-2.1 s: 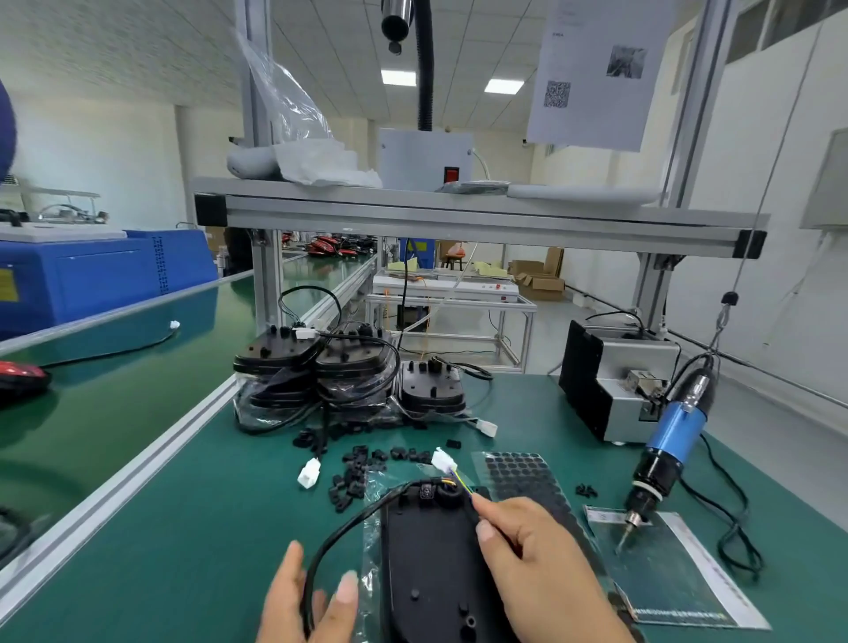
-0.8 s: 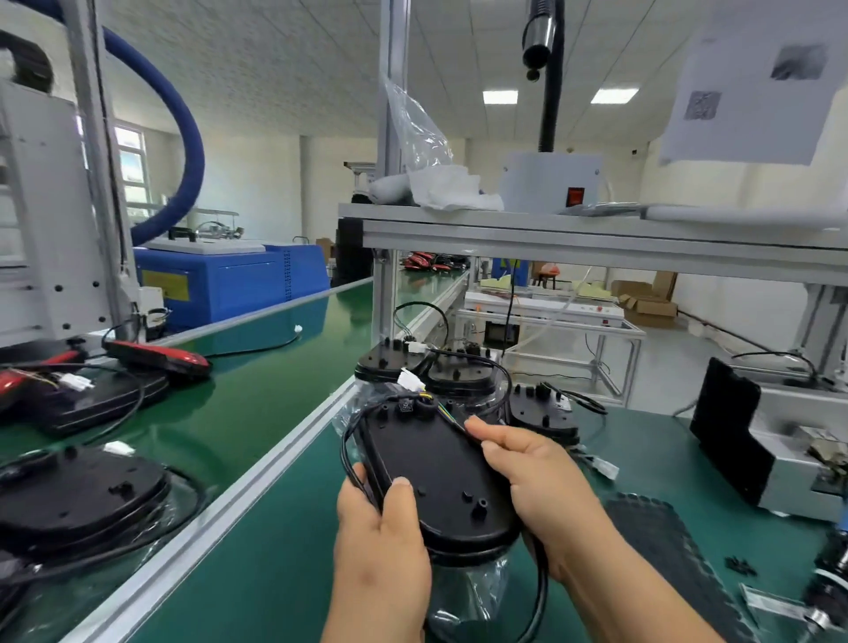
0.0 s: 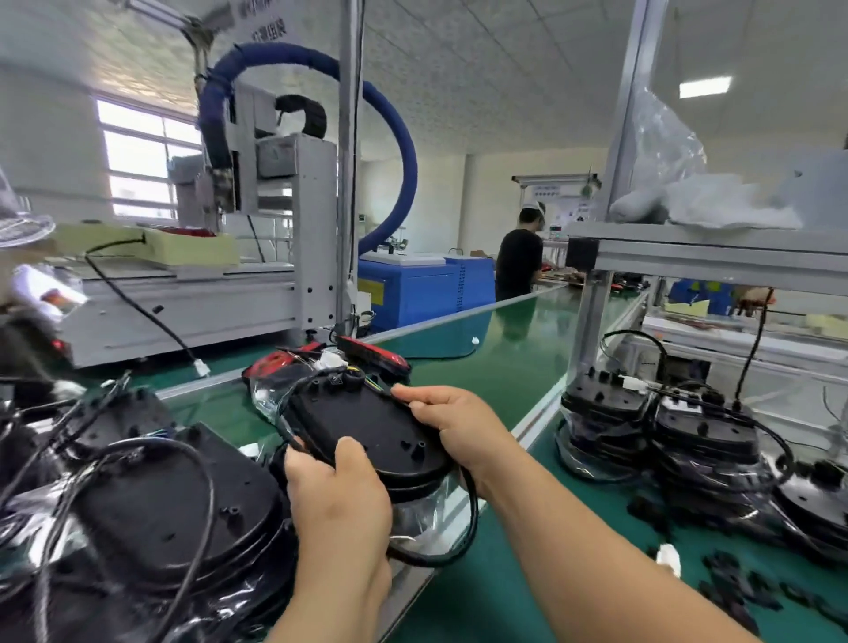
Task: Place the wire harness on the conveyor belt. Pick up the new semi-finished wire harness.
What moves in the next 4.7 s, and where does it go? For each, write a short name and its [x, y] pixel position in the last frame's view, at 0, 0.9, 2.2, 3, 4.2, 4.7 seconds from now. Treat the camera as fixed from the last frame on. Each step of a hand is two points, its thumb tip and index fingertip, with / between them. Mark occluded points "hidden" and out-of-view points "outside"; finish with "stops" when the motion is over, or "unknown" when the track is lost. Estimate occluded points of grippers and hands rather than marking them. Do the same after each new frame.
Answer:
black oval housing with cable and white connector: [364, 431] [313, 428] hidden hidden hidden hidden
black oval housing with cable and white connector: [702, 431] [702, 431] [707, 430] outside outside outside
left hand: [344, 440]/[335, 435] [369, 422]/[289, 406] [676, 414]/[640, 408] [780, 468]/[743, 471] outside outside
right hand: [407, 411]/[386, 396] [341, 407]/[327, 401] [742, 408]/[749, 433] outside outside outside

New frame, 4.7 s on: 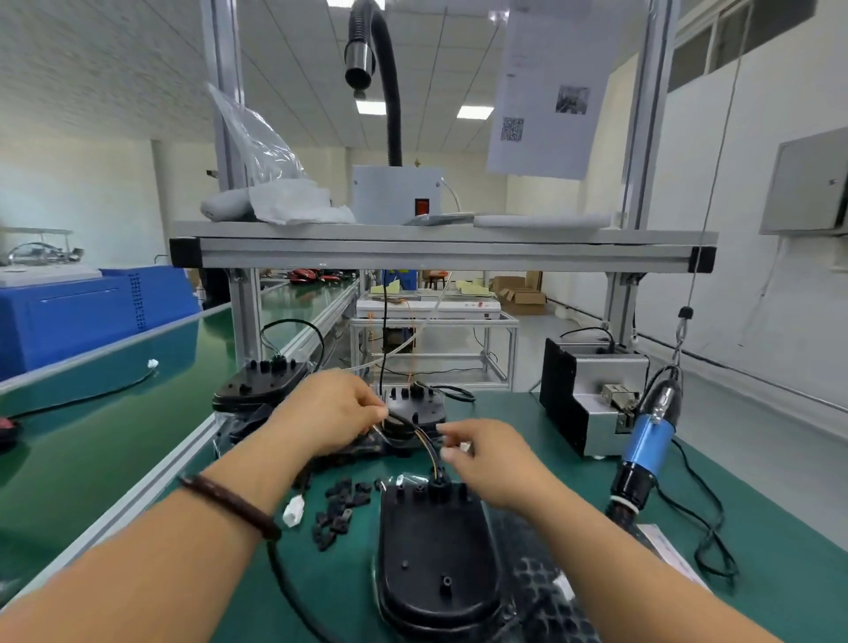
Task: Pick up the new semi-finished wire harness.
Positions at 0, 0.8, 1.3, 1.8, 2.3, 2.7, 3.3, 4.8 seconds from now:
black oval housing with cable and white connector: [437, 557] [445, 524] [442, 525] [440, 528] [439, 526] [436, 528] [435, 529] [435, 541]
left hand: [388, 405]/[388, 411] [409, 425]/[415, 424] [399, 438]/[406, 439] [400, 455]/[381, 463] [397, 451]/[402, 453] [403, 456]/[402, 474] [410, 449]/[386, 464] [387, 489]/[398, 462]
right hand: [444, 442]/[432, 423] [421, 449]/[420, 468] [418, 451]/[417, 470] [415, 457]/[421, 474] [421, 462]/[421, 470] [419, 459]/[423, 473] [418, 462]/[422, 471] [460, 389]/[440, 404]

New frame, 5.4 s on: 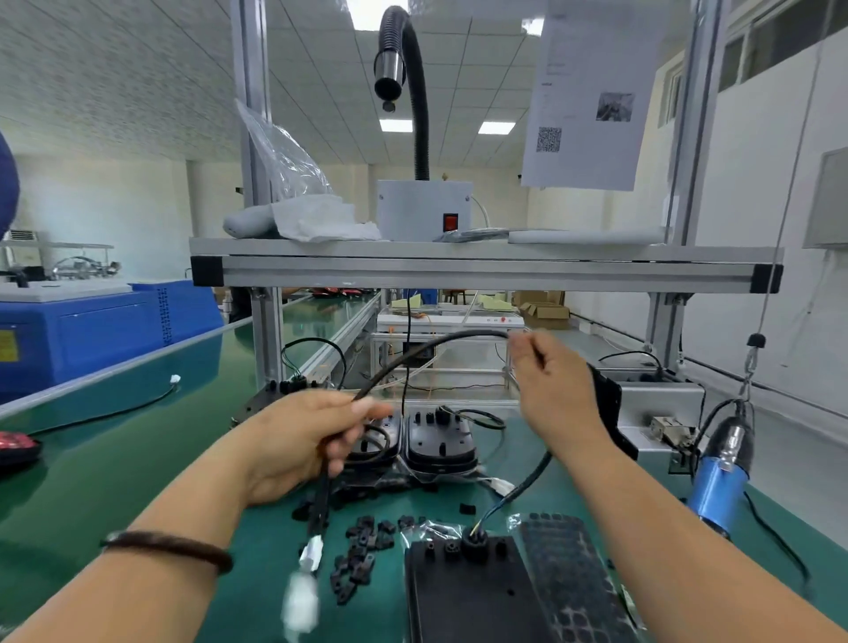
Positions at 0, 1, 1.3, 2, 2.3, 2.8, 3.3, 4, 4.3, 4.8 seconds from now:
left hand: [371, 403]/[392, 409] [223, 445]/[234, 465] [257, 438]/[276, 472] [347, 415]/[332, 465] [339, 412]/[318, 466] [270, 424]/[291, 437] [310, 432]/[332, 437] [337, 446]/[366, 446] [312, 439]/[342, 444] [338, 438]/[359, 442]
right hand: [512, 330]/[516, 368] [515, 387]/[534, 423] [514, 373]/[508, 361] [390, 416]/[411, 426] [390, 408]/[414, 419] [591, 358]/[612, 341] [471, 446]/[455, 453] [459, 456]/[436, 453] [478, 448]/[456, 450] [396, 346]/[393, 321]

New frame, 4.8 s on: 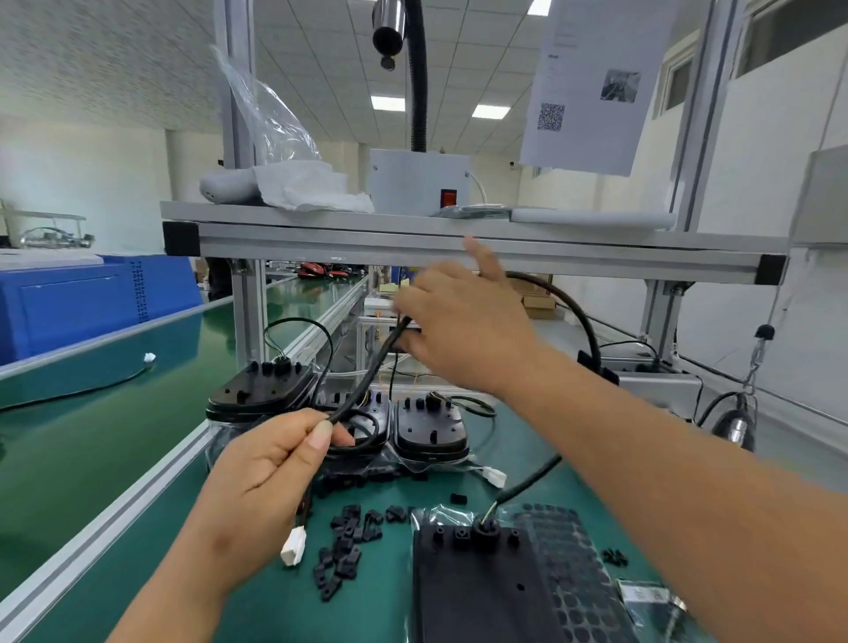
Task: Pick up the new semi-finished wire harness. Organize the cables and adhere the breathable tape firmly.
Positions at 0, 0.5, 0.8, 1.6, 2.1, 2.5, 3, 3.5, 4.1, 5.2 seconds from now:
black oval housing with cable and white connector: [480, 590] [473, 587] [475, 591] [482, 592] [486, 609] [470, 579] [463, 583] [479, 569] [491, 591] [500, 637]
small black plastic cable clip: [458, 500] [458, 500] [458, 500] [458, 500] [458, 500] hidden hidden hidden hidden [463, 538]
left hand: [327, 427]/[351, 430] [268, 398]/[226, 470] [244, 397]/[195, 479] [450, 493]/[445, 476] [490, 544]/[495, 536] [326, 436]/[306, 373] [459, 518]/[491, 471] [459, 522]/[463, 499] [457, 527]/[464, 503] [456, 532]/[451, 512]
right hand: [392, 327]/[389, 299] [396, 293]/[446, 322] [391, 301]/[438, 329] [500, 481]/[503, 496] [480, 486]/[510, 516] [460, 498]/[466, 517] [434, 538]/[428, 542] [450, 491]/[440, 476] [446, 498]/[454, 502] [457, 528]/[446, 529]

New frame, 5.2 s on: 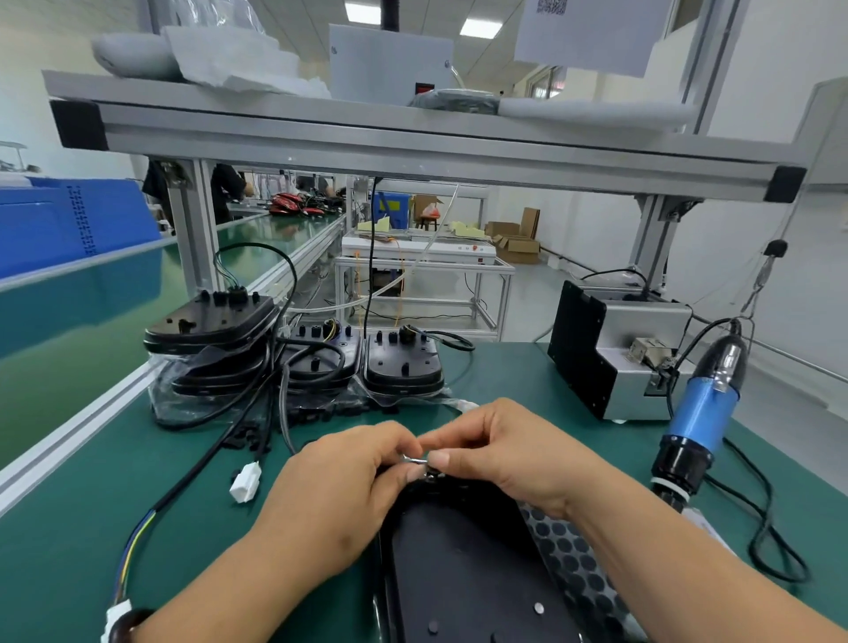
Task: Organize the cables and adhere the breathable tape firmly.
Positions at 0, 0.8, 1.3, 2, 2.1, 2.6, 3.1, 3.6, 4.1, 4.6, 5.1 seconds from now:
black oval housing with cable and white connector: [466, 567] [463, 555] [464, 556] [467, 562] [467, 565] [466, 567] [469, 566] [472, 568] [474, 569] [479, 589] [484, 588]
left hand: [422, 463]/[418, 443] [431, 465]/[449, 470] [428, 462]/[441, 468] [428, 458]/[445, 464] [430, 460]/[445, 468] [430, 466]/[443, 471] [434, 461]/[449, 463] [430, 461]/[444, 466] [378, 422]/[372, 420] [444, 518]/[411, 437] [446, 488]/[439, 455]
right hand: [424, 459]/[411, 460] [587, 367]/[586, 375] [600, 459]/[608, 472] [471, 434]/[485, 452] [427, 459]/[444, 473] [422, 461]/[440, 481] [426, 455]/[446, 476] [419, 461]/[434, 468] [434, 461]/[430, 465] [428, 480]/[432, 485] [443, 483]/[435, 492]

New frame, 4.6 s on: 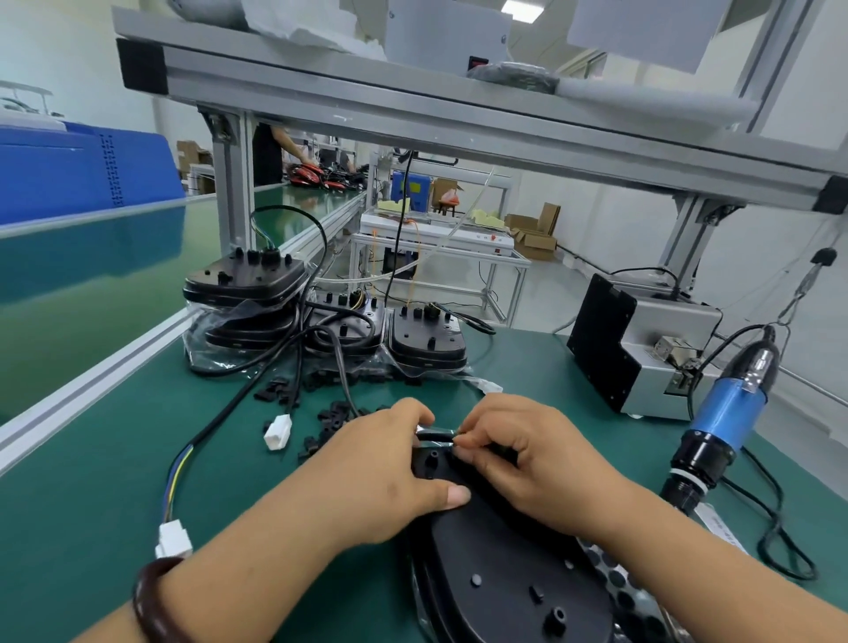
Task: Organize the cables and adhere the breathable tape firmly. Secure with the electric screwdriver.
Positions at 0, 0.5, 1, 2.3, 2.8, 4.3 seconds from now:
black oval housing with cable and white connector: [501, 550] [506, 549] [497, 549] [494, 520] [492, 523] [497, 533]
blue and black electric screwdriver: [727, 415] [727, 415] [727, 415] [727, 415] [823, 363] [571, 271]
left hand: [472, 481]/[441, 405] [475, 455]/[470, 423] [474, 458]/[465, 436] [476, 471]/[461, 461] [477, 460]/[462, 444] [479, 465]/[462, 455]
right hand: [458, 445]/[460, 451] [474, 449]/[463, 458] [486, 464]/[455, 449] [748, 377]/[698, 421] outside/[748, 311] [532, 242]/[539, 236]

